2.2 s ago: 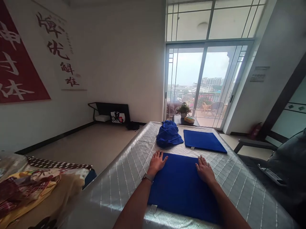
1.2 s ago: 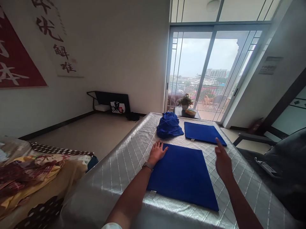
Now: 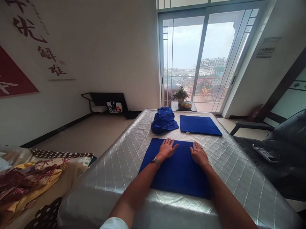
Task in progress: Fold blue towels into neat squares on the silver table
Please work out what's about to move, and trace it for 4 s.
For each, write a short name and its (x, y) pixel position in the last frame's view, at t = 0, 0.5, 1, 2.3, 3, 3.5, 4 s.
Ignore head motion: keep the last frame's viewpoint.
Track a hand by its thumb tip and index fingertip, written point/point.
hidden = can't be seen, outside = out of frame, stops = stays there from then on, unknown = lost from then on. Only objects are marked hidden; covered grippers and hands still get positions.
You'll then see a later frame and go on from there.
left hand: (177, 145)/(173, 140) (162, 142)/(157, 137) (162, 142)/(157, 138) (160, 147)/(155, 141) (191, 170)/(189, 158) (161, 172)/(160, 159) (148, 185)/(149, 173)
right hand: (191, 148)/(194, 143) (191, 148)/(194, 143) (190, 150)/(193, 144) (191, 150)/(193, 144) (191, 161)/(193, 153) (191, 160)/(194, 152) (199, 194)/(197, 186)

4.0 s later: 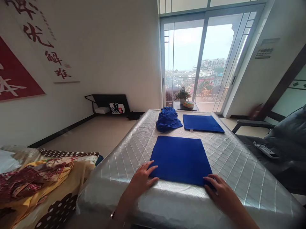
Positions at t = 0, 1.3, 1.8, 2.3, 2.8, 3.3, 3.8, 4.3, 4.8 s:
blue towel with white tag: (180, 158) (183, 164) (188, 171) (194, 180) (184, 139) (182, 152) stops
left hand: (158, 176)/(158, 166) (142, 167)/(145, 163) unknown

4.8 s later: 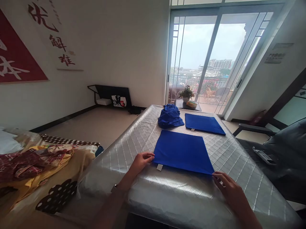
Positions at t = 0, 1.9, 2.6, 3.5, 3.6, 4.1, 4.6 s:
blue towel with white tag: (183, 151) (200, 127) (185, 149) (185, 153) stops
left hand: (156, 157)/(155, 156) (160, 112)/(158, 114) (161, 154)/(158, 153) (159, 158)/(155, 157) (158, 158)/(155, 157) (163, 154)/(163, 155) (195, 166)/(193, 154)

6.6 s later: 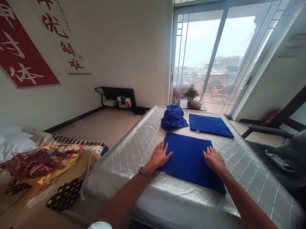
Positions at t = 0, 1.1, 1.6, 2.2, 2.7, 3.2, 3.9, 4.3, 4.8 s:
left hand: (173, 152)/(167, 143) (178, 149)/(171, 141) (198, 145)/(193, 139) (176, 138)/(170, 133) (175, 138)/(170, 133) (176, 137)/(170, 132) (195, 141)/(190, 136) (175, 136)/(170, 132) (176, 137)/(170, 132)
right hand: (204, 151)/(208, 147) (204, 147)/(208, 143) (204, 147)/(208, 143) (205, 146)/(208, 141) stops

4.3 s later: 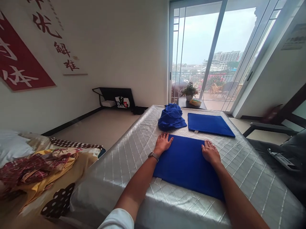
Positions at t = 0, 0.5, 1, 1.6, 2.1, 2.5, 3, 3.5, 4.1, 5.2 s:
left hand: (172, 138)/(167, 133) (173, 138)/(168, 133) (173, 138)/(168, 133) (198, 149)/(194, 141) (185, 146)/(180, 140) (175, 144)/(168, 138) unknown

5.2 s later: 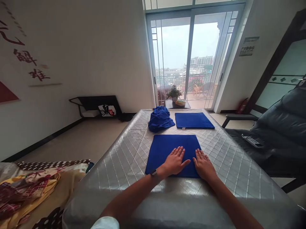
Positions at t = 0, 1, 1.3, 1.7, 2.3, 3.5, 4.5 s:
left hand: (188, 161)/(185, 150) (166, 171)/(163, 158) (185, 169)/(181, 156) (190, 170)/(188, 157) (165, 173)/(165, 161) (192, 169)/(189, 156) (193, 171)/(189, 158)
right hand: (194, 159)/(196, 151) (196, 165)/(198, 155) (196, 167)/(198, 157) (196, 167)/(198, 158) (197, 168)/(198, 158) (194, 159)/(195, 151) (191, 151)/(193, 144)

